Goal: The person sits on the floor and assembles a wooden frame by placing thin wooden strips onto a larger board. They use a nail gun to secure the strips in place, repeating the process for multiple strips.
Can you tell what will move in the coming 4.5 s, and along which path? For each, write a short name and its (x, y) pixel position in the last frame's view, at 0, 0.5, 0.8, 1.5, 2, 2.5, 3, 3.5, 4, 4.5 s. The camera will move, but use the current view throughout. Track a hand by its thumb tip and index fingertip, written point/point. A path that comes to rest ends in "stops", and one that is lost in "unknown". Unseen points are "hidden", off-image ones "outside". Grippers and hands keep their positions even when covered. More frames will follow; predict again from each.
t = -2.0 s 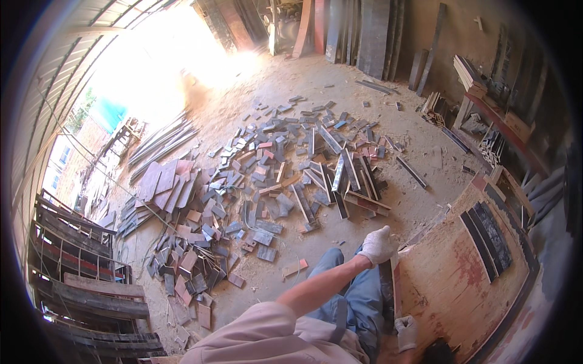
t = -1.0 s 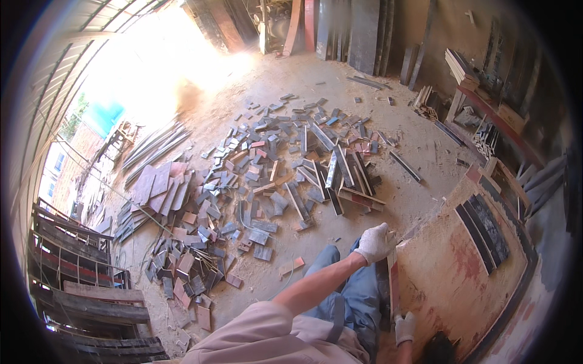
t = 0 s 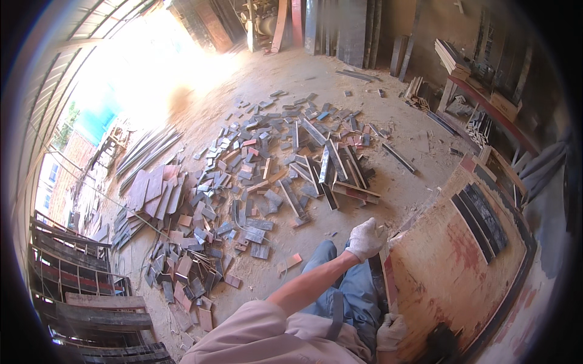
nailed L-shaped wooden piece: (385, 282) (387, 280) (389, 279) (386, 282) (347, 219) (331, 193) stops
wooden strip with red and white face: (473, 227) (473, 227) (473, 227) (473, 227) (473, 227) (473, 227) (460, 238) (450, 250) (424, 275) (426, 278)
black wooden strip: (481, 224) (481, 224) (481, 224) (481, 224) (481, 224) (481, 224) (471, 232) (462, 245) (431, 272) (433, 276)
left hand: (386, 230)/(374, 230) (386, 231)/(374, 231) (388, 231)/(376, 230) (382, 235)/(371, 235) (316, 223)/(319, 222) (319, 231)/(317, 234) (373, 239)/(366, 231) (410, 242)/(403, 228) (394, 238)/(388, 221) (391, 238)/(387, 232)
right hand: (386, 315)/(389, 319) (395, 309)/(397, 310) (395, 308)/(397, 311) (390, 318)/(390, 321) (443, 287)/(451, 286) (470, 257)/(495, 244) (458, 276)/(475, 264) (448, 288)/(463, 271) (437, 303)/(440, 294) (435, 306)/(448, 306)

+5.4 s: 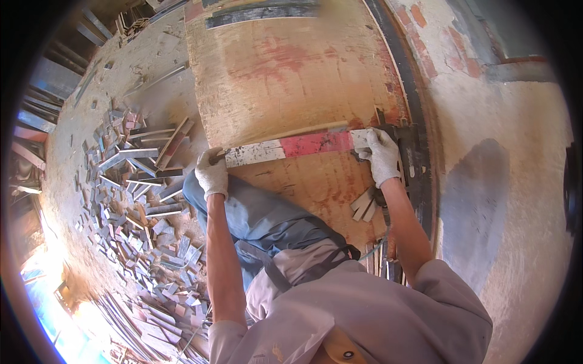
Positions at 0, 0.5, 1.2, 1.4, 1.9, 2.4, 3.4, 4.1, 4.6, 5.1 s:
wooden strip with red and white face: (296, 147) (294, 156) (279, 146) (279, 145) (274, 159) (273, 160) (273, 160) (289, 148) (280, 151) (271, 153)
black wooden strip: (284, 134) (282, 142) (278, 137) (278, 135) (273, 145) (274, 146) (274, 146) (298, 131) (308, 130) (309, 132)
black nail gun: (404, 153) (404, 153) (404, 153) (404, 153) (404, 153) (404, 153) (404, 153) (404, 153) (404, 153) (376, 136)
left hand: (221, 159)/(219, 148) (213, 155)/(211, 150) (200, 159)/(205, 155) (208, 159)/(210, 159) (206, 167)/(202, 164) (204, 169)/(200, 167) (205, 170)/(199, 169) (294, 168)/(289, 142) (302, 153)/(297, 145) (299, 146)/(299, 146)
right hand: (370, 130)/(365, 130) (361, 141)/(357, 139) (339, 128)/(337, 128) (338, 131)/(335, 132) (332, 146)/(331, 144) (331, 148)/(331, 146) (333, 145)/(335, 149) (331, 145)/(334, 148) (332, 145)/(334, 146) (371, 175)/(400, 156)

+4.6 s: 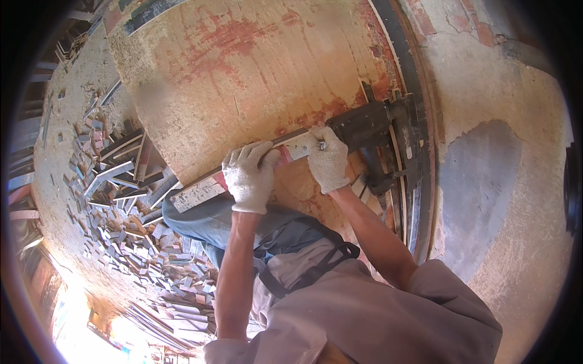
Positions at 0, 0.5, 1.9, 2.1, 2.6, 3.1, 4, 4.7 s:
wooden strip with red and white face: (246, 170) (237, 174) (230, 176) (228, 177) (248, 163) (305, 143) (305, 143) (303, 138)
black wooden strip: (273, 141) (276, 141) (279, 137) (278, 137) (244, 151) (301, 130) (301, 129) (298, 125)
black nail gun: (364, 132) (363, 132) (356, 161) (358, 162) (359, 165) (382, 165) (374, 168) (371, 166)
left hand: (275, 156)/(266, 146) (270, 148)/(269, 148) (271, 145)/(270, 145) (271, 145)/(270, 145) (180, 180)/(173, 195) (242, 160)/(229, 158) (240, 164)/(239, 162) (239, 162)/(240, 160)
right hand: (309, 135)/(313, 135) (361, 158)/(394, 135) (342, 199)/(342, 201) (341, 195)/(342, 199) (343, 198)/(346, 206) (364, 193)/(365, 196) (357, 196)/(359, 198) (355, 198)/(356, 191)

